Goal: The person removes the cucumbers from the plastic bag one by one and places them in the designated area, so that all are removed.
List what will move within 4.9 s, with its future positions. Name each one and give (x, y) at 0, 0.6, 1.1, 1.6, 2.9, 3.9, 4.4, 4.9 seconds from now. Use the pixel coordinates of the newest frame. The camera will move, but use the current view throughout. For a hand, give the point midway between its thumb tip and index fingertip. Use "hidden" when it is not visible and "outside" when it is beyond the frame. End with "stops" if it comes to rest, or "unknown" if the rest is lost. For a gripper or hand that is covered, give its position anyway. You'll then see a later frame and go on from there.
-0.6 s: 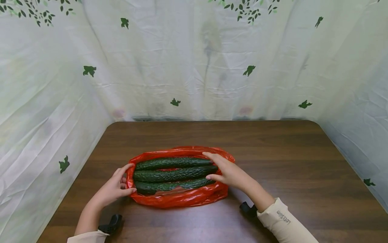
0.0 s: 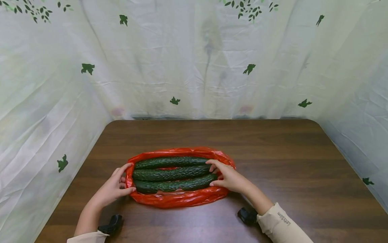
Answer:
green cucumber: (176, 186) (176, 185) (176, 184) (176, 183) (226, 156) (273, 156) (274, 154) (271, 153)
right hand: (202, 172) (200, 174) (198, 175) (200, 173) (262, 157) (303, 161) (304, 154) (302, 151)

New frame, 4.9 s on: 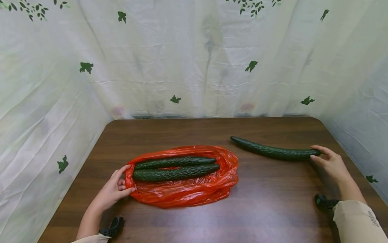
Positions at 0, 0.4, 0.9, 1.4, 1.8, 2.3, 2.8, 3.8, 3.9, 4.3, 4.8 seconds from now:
right hand: (305, 150) (306, 149) (307, 149) (296, 140) (273, 136) (237, 142) (203, 152) (200, 166) (199, 167) stops

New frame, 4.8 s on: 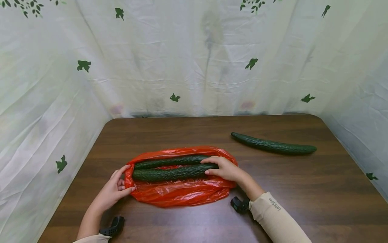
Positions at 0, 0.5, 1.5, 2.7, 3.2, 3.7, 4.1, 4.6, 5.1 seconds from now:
green cucumber: (176, 174) (176, 174) (182, 169) (204, 156) (224, 152) (244, 153) (258, 153) (266, 156) (269, 155)
right hand: (197, 167) (196, 167) (205, 163) (233, 154) (251, 154) (269, 156) (281, 158) (287, 161) (290, 159)

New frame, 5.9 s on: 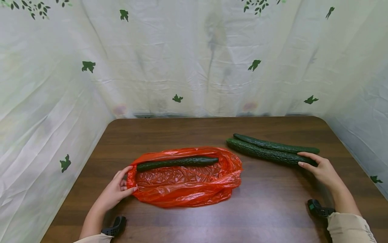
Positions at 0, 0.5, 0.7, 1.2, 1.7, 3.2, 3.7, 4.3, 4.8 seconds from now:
right hand: (292, 157) (293, 158) (294, 157) (293, 152) (280, 146) (202, 155) (198, 157) (194, 159) (193, 161)

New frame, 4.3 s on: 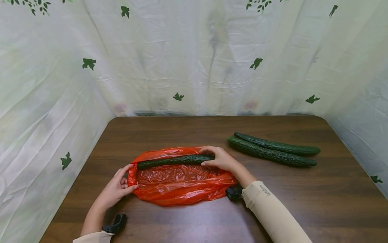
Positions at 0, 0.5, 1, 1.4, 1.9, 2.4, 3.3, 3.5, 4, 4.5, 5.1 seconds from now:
green cucumber: (178, 160) (178, 160) (178, 160) (178, 159) (180, 159) (186, 156) (217, 154) (224, 153) (242, 152) (261, 155) (275, 160)
right hand: (195, 158) (194, 159) (193, 158) (196, 158) (201, 158) (209, 156) (240, 158) (247, 158) (264, 159) (281, 164) (295, 170)

